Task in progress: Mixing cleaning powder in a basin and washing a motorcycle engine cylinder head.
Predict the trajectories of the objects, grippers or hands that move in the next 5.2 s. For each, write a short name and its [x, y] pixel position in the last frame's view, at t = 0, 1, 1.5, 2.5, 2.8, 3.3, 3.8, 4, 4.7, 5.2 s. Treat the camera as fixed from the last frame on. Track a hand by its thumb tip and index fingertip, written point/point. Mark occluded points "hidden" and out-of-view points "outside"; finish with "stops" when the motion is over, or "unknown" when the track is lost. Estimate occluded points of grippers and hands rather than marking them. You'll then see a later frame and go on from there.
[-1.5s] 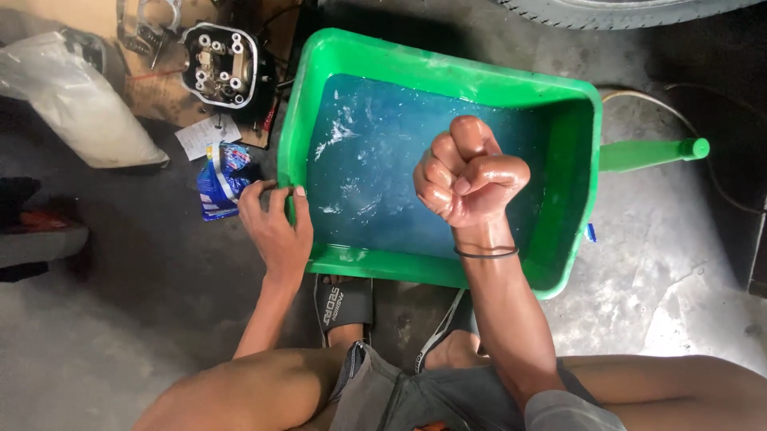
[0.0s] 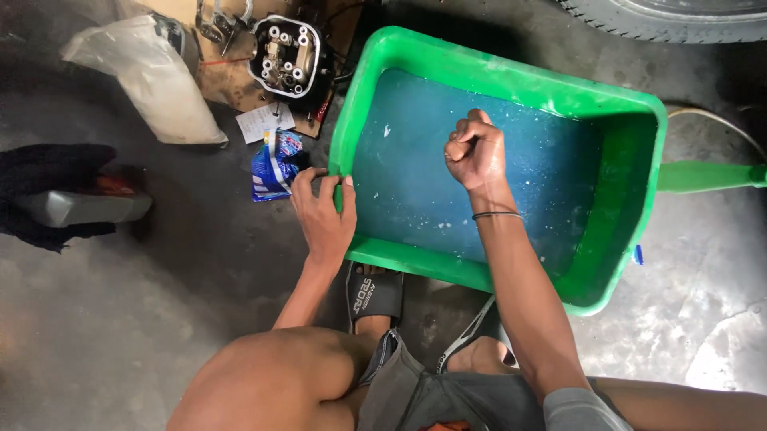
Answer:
left hand: [344, 179]/[340, 184] [345, 182]/[342, 187] [346, 183]/[342, 188] [343, 182]/[338, 178] [344, 181]/[336, 175] [342, 182]/[336, 177] [306, 193]/[304, 189] [179, 302]/[207, 278] [410, 239]/[401, 226] [401, 222]/[395, 222]
right hand: [459, 142]/[483, 133] [416, 137]/[413, 136] [413, 143]/[408, 144] [450, 133]/[449, 135] [558, 138]/[559, 141] [545, 143]/[539, 156] [542, 138]/[528, 167] [543, 136]/[528, 169] [456, 125]/[471, 113] [393, 96]/[402, 80]

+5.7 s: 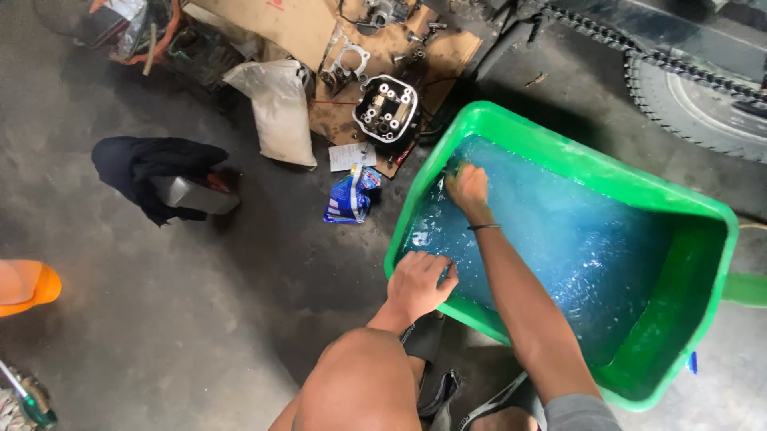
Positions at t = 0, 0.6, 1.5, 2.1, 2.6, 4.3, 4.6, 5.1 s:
right hand: [453, 171]/[457, 172] [454, 215]/[468, 223] [544, 213]/[566, 217] [549, 219]/[553, 227] [569, 253]/[599, 255] [477, 227]/[473, 235] [456, 226]/[461, 222] [442, 188]/[455, 171]

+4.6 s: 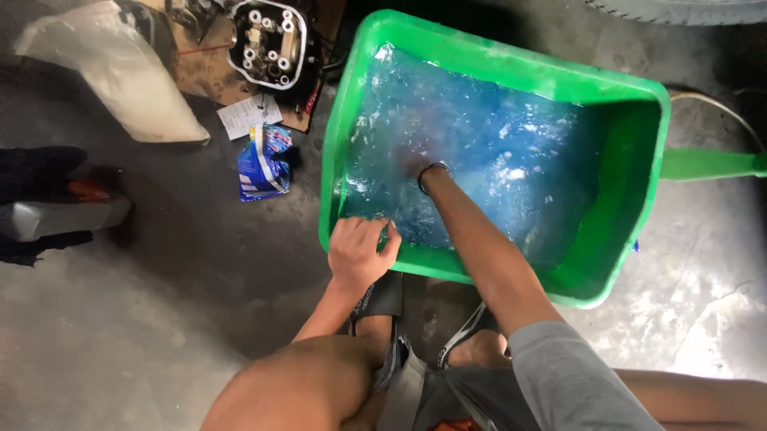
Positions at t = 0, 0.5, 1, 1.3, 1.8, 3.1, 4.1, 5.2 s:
right hand: [394, 161]/[399, 155] [365, 124]/[374, 101] [443, 159]/[453, 165] [491, 161]/[499, 163] [535, 139]/[546, 134] [398, 89]/[397, 90] [406, 81]/[393, 83] [395, 84]/[387, 108]

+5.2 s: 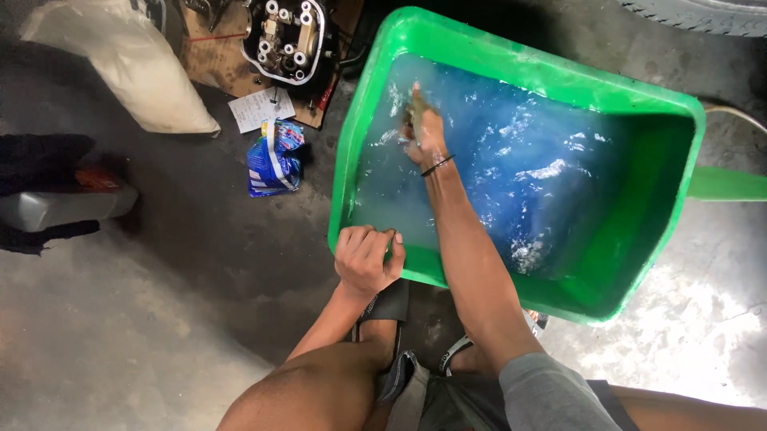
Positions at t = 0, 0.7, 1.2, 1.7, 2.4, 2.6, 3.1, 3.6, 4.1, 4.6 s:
left hand: [397, 236]/[393, 235] [402, 235]/[397, 235] [404, 233]/[399, 234] [402, 231]/[399, 232] [402, 232]/[400, 238] [403, 231]/[401, 234] [390, 217]/[391, 204] [349, 191]/[334, 173] [347, 192]/[336, 173] [352, 193]/[341, 173]
right hand: [415, 84]/[405, 109] [396, 116]/[407, 124] [402, 136]/[411, 134] [418, 156]/[415, 153] [502, 142]/[484, 137] [468, 142]/[459, 142] [439, 128]/[447, 128] [352, 54]/[285, 10] [312, 34]/[266, 18] [329, 61]/[270, 33]

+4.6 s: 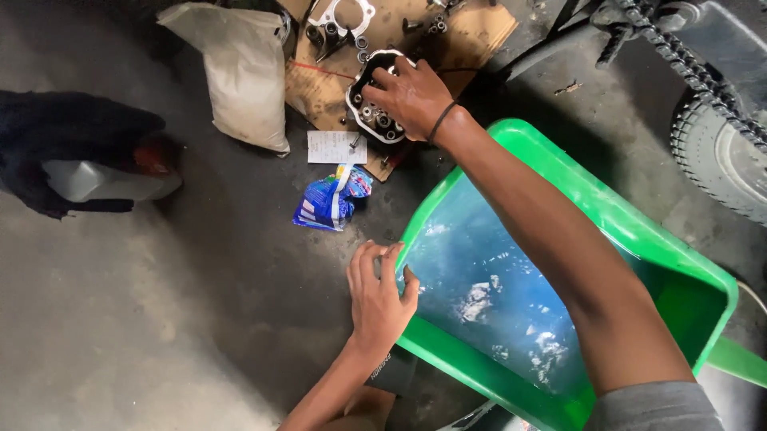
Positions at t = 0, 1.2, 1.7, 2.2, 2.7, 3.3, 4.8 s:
motorcycle engine cylinder head: [383, 98] [371, 215] outside outside outside outside outside
left hand: [401, 266]/[400, 246] [399, 268]/[389, 250] [364, 255]/[352, 225] outside outside outside unknown
right hand: [410, 129]/[370, 90] [488, 229]/[432, 249] outside outside outside outside outside

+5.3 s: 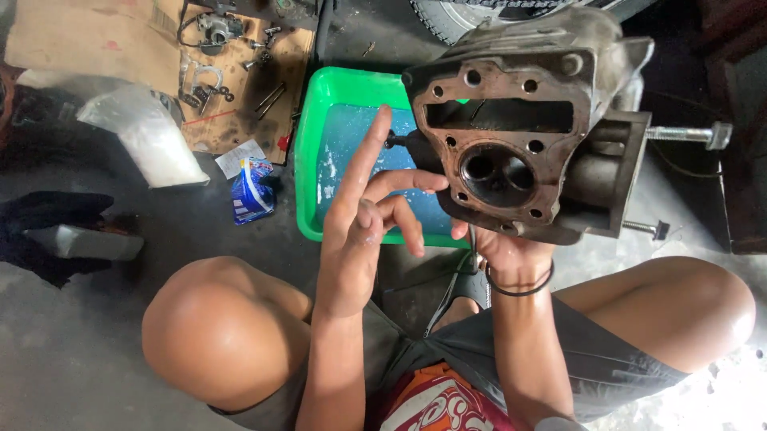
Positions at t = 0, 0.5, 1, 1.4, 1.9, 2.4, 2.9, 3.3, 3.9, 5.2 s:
motorcycle engine cylinder head: [527, 132] [503, 143] [489, 110] [486, 78] [441, 87] [411, 126] [396, 157] [390, 165] [395, 163] [398, 159]
left hand: [368, 217]/[385, 119] [374, 199]/[398, 139] [415, 191]/[397, 100] [401, 145]/[408, 82] [375, 91]/[377, 89] [376, 114]/[365, 124] [380, 170]/[370, 160] [375, 174]/[366, 173] [382, 171]/[373, 174] [392, 172]/[381, 171]
right hand: [554, 234]/[542, 130] [539, 203]/[494, 142] [555, 145]/[508, 109] [504, 111]/[551, 94] [440, 126]/[472, 60] [413, 154]/[430, 104] [394, 182]/[406, 139] [384, 189]/[393, 146] [392, 185]/[400, 145] [470, 143]/[465, 147]

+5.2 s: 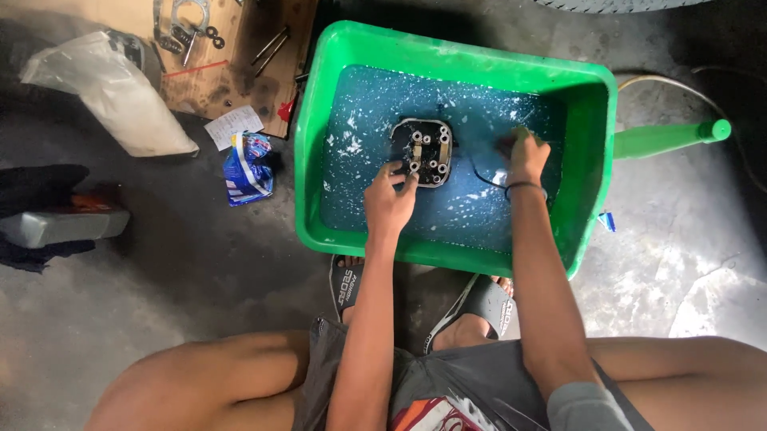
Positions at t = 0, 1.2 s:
left hand: [413, 173]/[399, 163] [377, 179]/[377, 171]

